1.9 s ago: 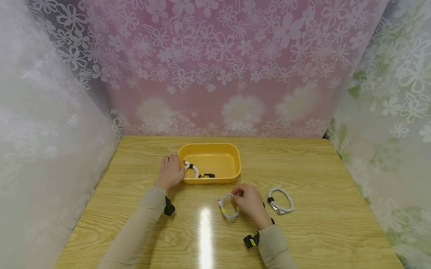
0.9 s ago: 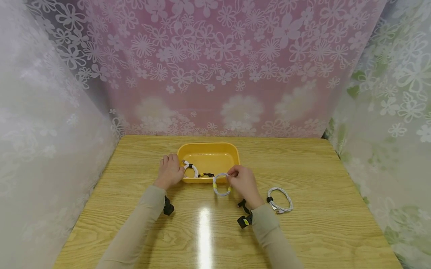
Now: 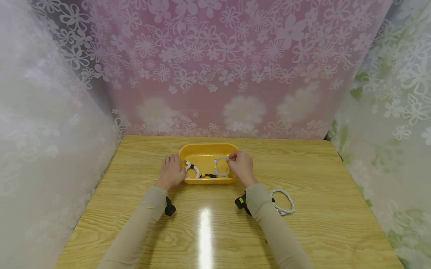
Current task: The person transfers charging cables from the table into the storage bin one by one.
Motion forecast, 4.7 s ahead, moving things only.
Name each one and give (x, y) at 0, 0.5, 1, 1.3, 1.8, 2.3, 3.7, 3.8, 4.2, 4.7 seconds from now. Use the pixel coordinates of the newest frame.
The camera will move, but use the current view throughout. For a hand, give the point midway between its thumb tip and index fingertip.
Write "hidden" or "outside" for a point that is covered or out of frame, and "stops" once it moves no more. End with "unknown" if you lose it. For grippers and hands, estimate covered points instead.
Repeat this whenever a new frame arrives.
right hand: (233, 159) (232, 162) (232, 165) (232, 165) (232, 167) (233, 170) (232, 161) (232, 161) (239, 163) (251, 166)

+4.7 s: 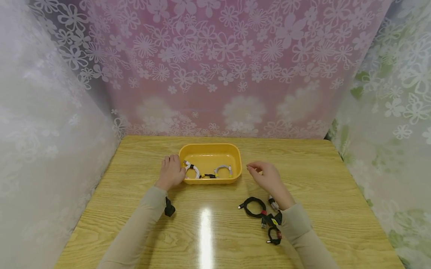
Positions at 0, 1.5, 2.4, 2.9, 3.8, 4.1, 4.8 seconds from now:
large coiled black cable with red tie: (255, 208) (254, 208) (251, 203) (243, 196) (227, 180) (221, 173) (213, 166)
right hand: (251, 166) (261, 199) (258, 194) (252, 188) (236, 173) (230, 167) (224, 161)

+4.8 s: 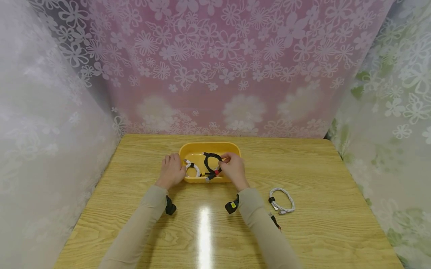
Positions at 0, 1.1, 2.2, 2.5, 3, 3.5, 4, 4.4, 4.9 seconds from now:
large coiled black cable with red tie: (213, 164) (205, 161) (204, 165) (205, 165) (204, 165) (205, 165) (209, 164) stops
right hand: (224, 160) (216, 159) (215, 162) (215, 161) (213, 168) (213, 171) (211, 171) (212, 170) (213, 165)

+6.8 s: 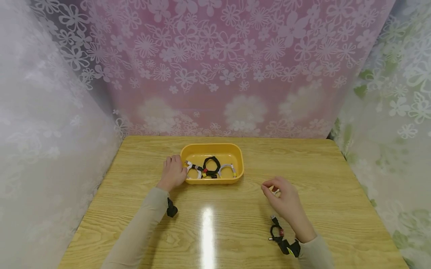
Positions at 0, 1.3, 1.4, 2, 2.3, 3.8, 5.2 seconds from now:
coiled white cable with black tie: hidden (283, 199) (282, 199) (277, 197) (272, 192) (235, 164) (198, 160)
right hand: (266, 187) (283, 207) (282, 206) (279, 201) (274, 196) (238, 170) (203, 163)

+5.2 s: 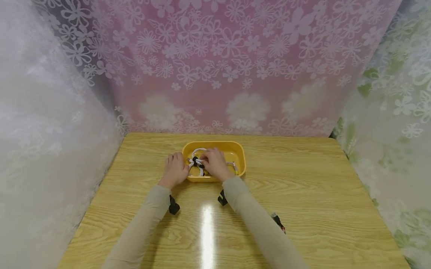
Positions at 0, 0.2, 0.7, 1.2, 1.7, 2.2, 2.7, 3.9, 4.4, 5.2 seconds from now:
right hand: (205, 161) (204, 161) (204, 162) (202, 161) (203, 160) (207, 158) (219, 159) (270, 190) (279, 208) (278, 221)

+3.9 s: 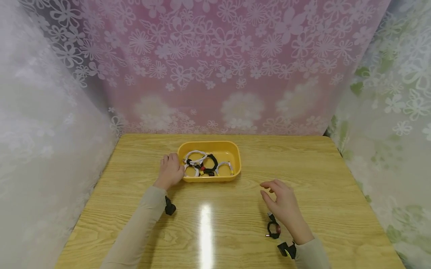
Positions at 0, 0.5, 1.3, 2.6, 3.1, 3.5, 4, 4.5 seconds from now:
small coiled black cable with red tie: (273, 228) (273, 228) (273, 225) (269, 223) (264, 216) (258, 208) (249, 188) (242, 170)
right hand: (265, 189) (273, 207) (273, 219) (272, 214) (267, 207) (261, 198) (253, 179) (245, 163)

